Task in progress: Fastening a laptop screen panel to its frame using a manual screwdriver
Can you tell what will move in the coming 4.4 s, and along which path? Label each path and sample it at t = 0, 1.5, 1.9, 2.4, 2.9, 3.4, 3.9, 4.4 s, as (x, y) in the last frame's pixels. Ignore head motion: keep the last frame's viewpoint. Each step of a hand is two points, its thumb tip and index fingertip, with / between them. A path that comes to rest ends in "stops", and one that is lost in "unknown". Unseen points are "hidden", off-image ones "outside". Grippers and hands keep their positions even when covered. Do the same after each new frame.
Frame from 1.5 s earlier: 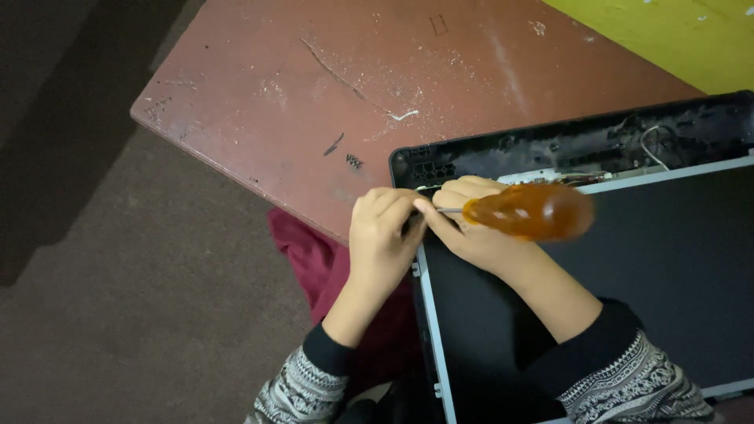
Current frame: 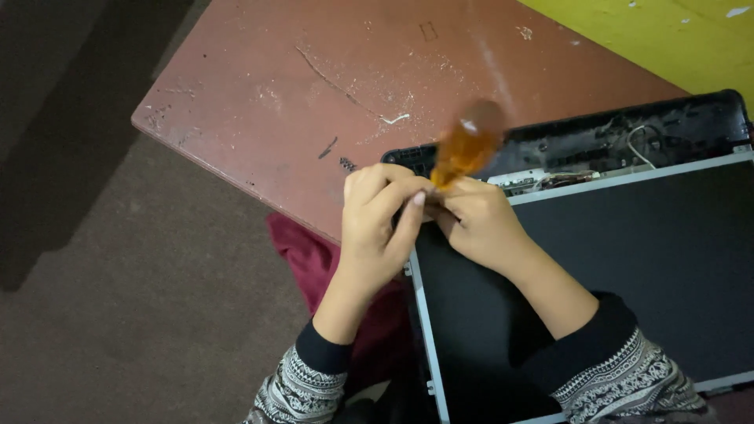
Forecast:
orange-handled screwdriver: (450, 168) (453, 157) (495, 197) (449, 197) (465, 172) (625, 244) outside (660, 289)
laptop screen panel in black frame: (613, 265) (613, 265) (613, 265) (613, 265) (613, 265) (604, 294) (629, 303) (612, 299)
left hand: (422, 192)/(432, 185) (434, 189)/(441, 201) (427, 205)/(451, 212) (426, 197)/(437, 208) (429, 295)/(405, 243) (446, 328)/(432, 267) (398, 243)/(376, 211) (419, 284)/(402, 250)
right hand: (423, 202)/(444, 219) (431, 205)/(433, 215) (612, 219)/(525, 155) (496, 248)/(451, 206) (466, 89)/(497, 134) (690, 331)/(706, 282) (733, 408)/outside (660, 330)/(682, 311)

